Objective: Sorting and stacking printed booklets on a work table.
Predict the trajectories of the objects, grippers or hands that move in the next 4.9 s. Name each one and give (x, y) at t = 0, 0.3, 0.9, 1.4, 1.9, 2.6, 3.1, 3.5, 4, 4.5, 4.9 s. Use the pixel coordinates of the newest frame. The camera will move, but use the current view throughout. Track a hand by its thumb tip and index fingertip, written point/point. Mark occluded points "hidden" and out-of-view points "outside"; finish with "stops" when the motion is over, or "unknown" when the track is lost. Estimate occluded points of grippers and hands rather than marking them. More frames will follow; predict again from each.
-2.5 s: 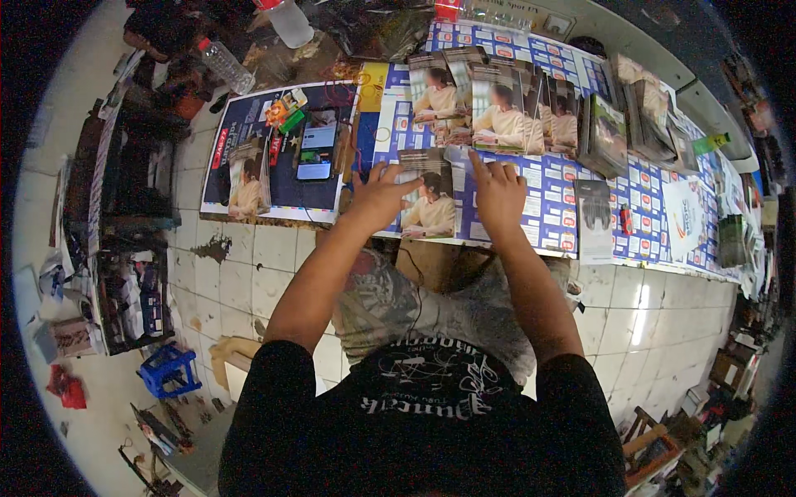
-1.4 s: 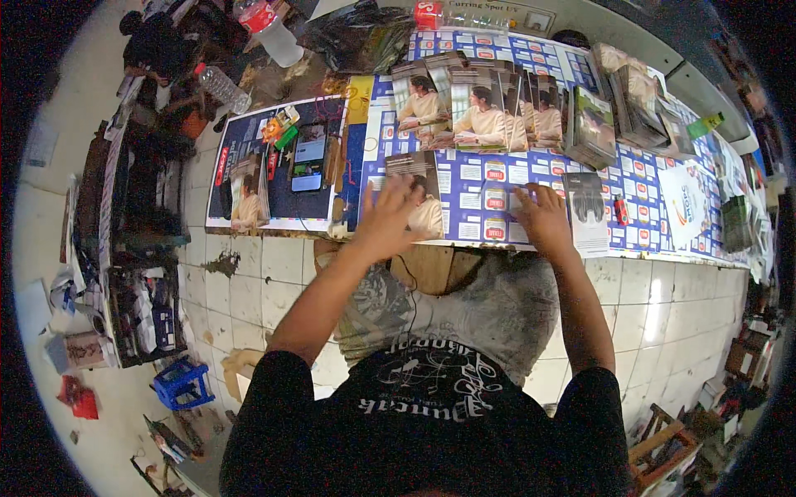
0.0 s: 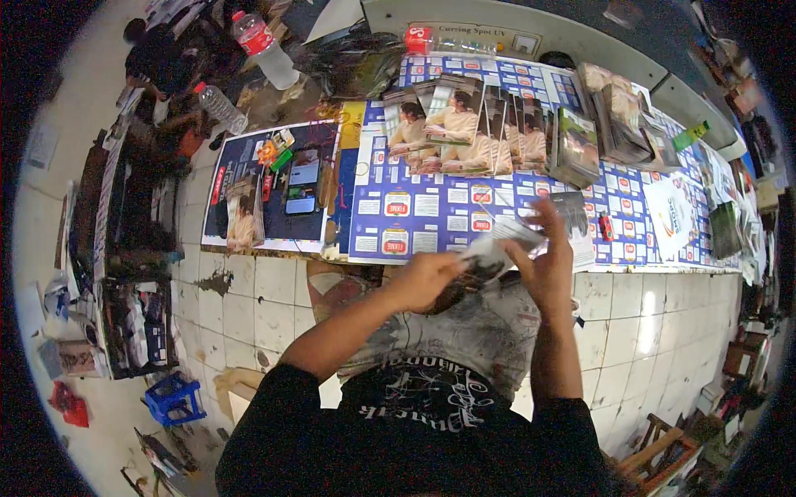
folded brochure bundle with woman on cover: (498, 251) (424, 224) (400, 226) (418, 237) (425, 219) (417, 223) (405, 221) stops
left hand: (460, 269)/(460, 260) (408, 247)/(422, 242) (393, 256)/(406, 242) (390, 241)/(386, 223) (411, 230)/(422, 207) (399, 228)/(403, 209) (382, 226)/(386, 209) (390, 244)/(384, 206) unknown
right hand: (511, 239)/(534, 208) (431, 259)/(463, 218) (423, 254)/(428, 227) (443, 244)/(442, 236) (461, 218)/(468, 206) (426, 224)/(430, 204) (405, 226)/(418, 192) (402, 230)/(416, 194) stops

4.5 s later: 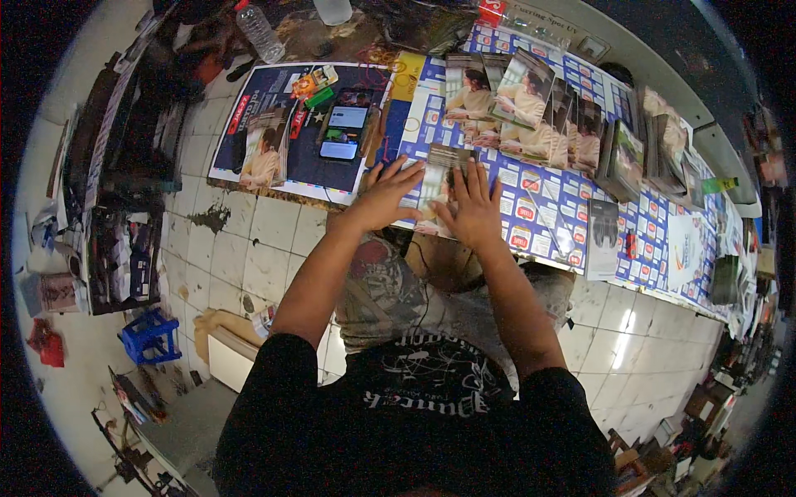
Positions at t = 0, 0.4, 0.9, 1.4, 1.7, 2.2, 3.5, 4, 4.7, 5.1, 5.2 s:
folded brochure bundle with woman on cover: (445, 190) (446, 190) (446, 190) (448, 191) (441, 191) (442, 188) (514, 99) stops
folded brochure bundle with woman on cover: (603, 240) (603, 240) (603, 240) (603, 240) (603, 240) (603, 240) (616, 239) (477, 211) (465, 218) (467, 194) (469, 192)
clear plastic creasing tool: (544, 220) (544, 220) (547, 217) (508, 169) (502, 156) (498, 235) hidden hidden hidden hidden hidden
left hand: (420, 214)/(422, 172) (420, 215)/(426, 175) (418, 216)/(437, 180) (416, 216)/(443, 186) (415, 215)/(439, 186) (417, 219)/(441, 180) (502, 239)/(512, 199) (457, 230)/(470, 222) (431, 200)/(429, 185) (443, 189)/(451, 167) (455, 199)/(464, 178)
right hand: (436, 200)/(460, 165) (434, 199)/(459, 163) (531, 211)/(551, 195) (501, 174)/(494, 147) (497, 162)/(488, 136) (498, 237)/(483, 221) (597, 270)/(597, 261) (481, 238)/(513, 207) (492, 214)/(491, 210) (500, 196)/(506, 193) (502, 196)/(508, 190)

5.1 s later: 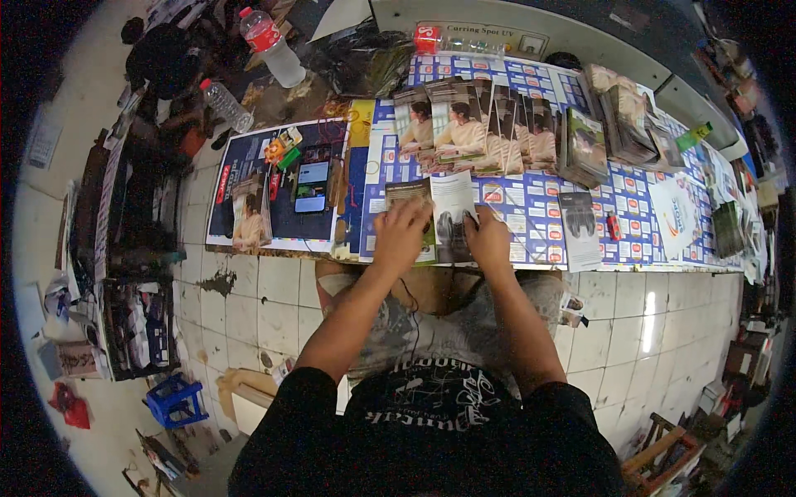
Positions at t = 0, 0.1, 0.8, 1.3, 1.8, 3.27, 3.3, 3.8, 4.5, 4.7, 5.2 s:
folded brochure bundle with woman on cover: (435, 220) (437, 218) (416, 221) (415, 221) (414, 220) (414, 222) (414, 223) (414, 219) (459, 118) (477, 113) (477, 113)
folded brochure bundle with woman on cover: (580, 230) (580, 230) (580, 230) (580, 230) (580, 230) (580, 230) (580, 230) (580, 230) (573, 228) (575, 233) (590, 252)
clear plastic creasing tool: hidden hidden hidden hidden hidden (460, 180) (459, 179) (481, 246) hidden hidden hidden
left hand: (415, 220)/(417, 198) (428, 227)/(432, 206) (390, 223)/(388, 207) (400, 238)/(393, 204) (399, 240)/(393, 203) (395, 241)/(411, 208) (395, 241)/(411, 208) (397, 244)/(410, 207) (457, 165)/(464, 132) (469, 192)/(475, 156) (444, 238)/(448, 210)
right hand: (468, 215)/(475, 210) (470, 214)/(476, 207) (420, 228)/(426, 198) (410, 237)/(414, 198) (410, 237)/(417, 200) (465, 186)/(453, 165) (464, 185)/(451, 165) (491, 253)/(476, 238) (581, 243)/(606, 236) (571, 257)/(602, 247) (602, 278)/(602, 275)

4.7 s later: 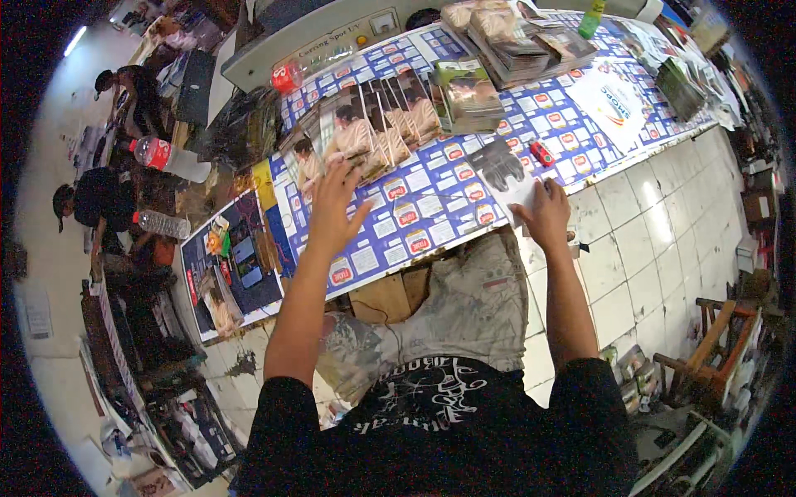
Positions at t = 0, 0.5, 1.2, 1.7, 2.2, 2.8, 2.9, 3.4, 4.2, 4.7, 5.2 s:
folded brochure bundle with woman on cover: (507, 178) (526, 191) (350, 259) (333, 258) (354, 262) (362, 234) (362, 236) (349, 245) (347, 239) stops
left hand: (368, 200)/(356, 165) (362, 255)/(352, 230) (353, 285)/(362, 281) (342, 286)/(348, 279) (326, 273)/(328, 260) (349, 258)/(359, 230) (353, 258)/(363, 231) (327, 255)/(318, 237) (346, 277)/(324, 237) unknown
right hand: (514, 203)/(543, 177) (552, 211)/(552, 207) (368, 265)/(373, 228) (361, 273)/(350, 241) (362, 271)/(357, 259) (394, 224)/(398, 210) (387, 226)/(388, 211) (364, 250)/(355, 229) (347, 258)/(341, 225) stops

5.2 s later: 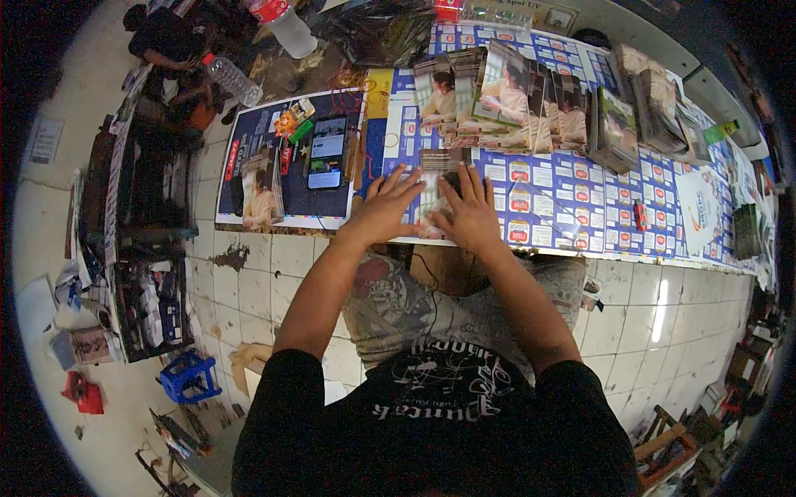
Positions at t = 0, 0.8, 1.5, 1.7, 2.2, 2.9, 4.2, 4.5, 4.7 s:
folded brochure bundle with woman on cover: (444, 193) (444, 194) (440, 191) (443, 192) (474, 90) (414, 104) stops
stack of brochures with earbud picture: hidden hidden hidden hidden hidden (606, 130) (600, 209) (546, 283) (569, 245)
clear plastic creasing tool: hidden (494, 181) (489, 241) (548, 209) hidden hidden hidden hidden hidden
left hand: (422, 229)/(423, 179) (422, 235)/(446, 185) (421, 235)/(440, 180) (451, 257)/(460, 196) (496, 129)/(514, 104) (449, 192)/(444, 157) (441, 237)/(435, 210) (524, 269)/(540, 245) (541, 244)/(560, 237)
right hand: (436, 208)/(446, 174) (497, 193)/(484, 166) (506, 236)/(485, 224) (532, 222)/(532, 198) (549, 217)/(565, 201) (622, 145)/(622, 163) (620, 251)/(617, 231) (584, 247)/(580, 234) (591, 241)/(583, 224)

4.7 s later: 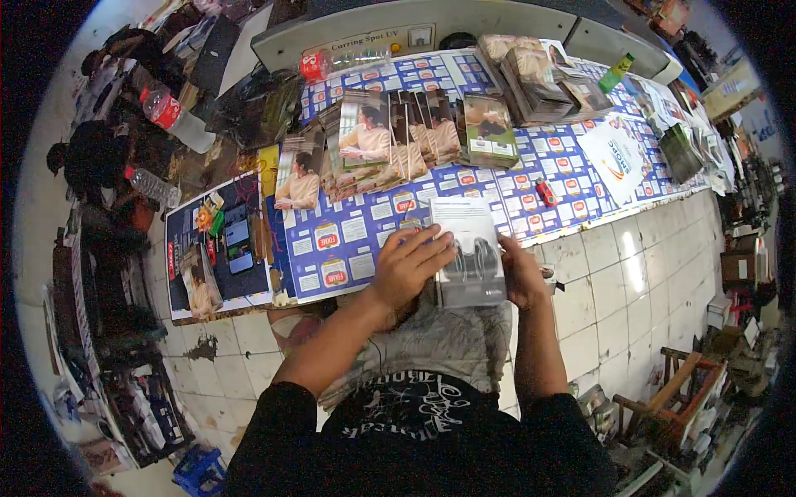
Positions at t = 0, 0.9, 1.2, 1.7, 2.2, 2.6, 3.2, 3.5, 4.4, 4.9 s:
stack of brochures with earbud picture: (468, 252) (526, 213) (521, 213) (510, 213) stops
folded brochure bundle with woman on cover: hidden hidden (484, 210) (346, 261) (396, 243) (378, 243) (365, 247) stops
left hand: (438, 262)/(453, 249) (347, 280)/(345, 260) (379, 279)/(377, 259) (345, 271)/(353, 262) (395, 268)/(385, 238) (391, 269)/(384, 238) (342, 255)/(339, 237) (345, 257)/(340, 237) (350, 266)/(339, 235) (351, 268)/(348, 238)
right hand: (493, 240)/(485, 225) (536, 219)/(551, 213) (498, 224)/(502, 214) (371, 274)/(369, 252) (425, 244)/(428, 232) (404, 235)/(403, 220) (367, 258)/(362, 231) (365, 262)/(361, 234) (366, 259)/(360, 230) (428, 228)/(431, 199)

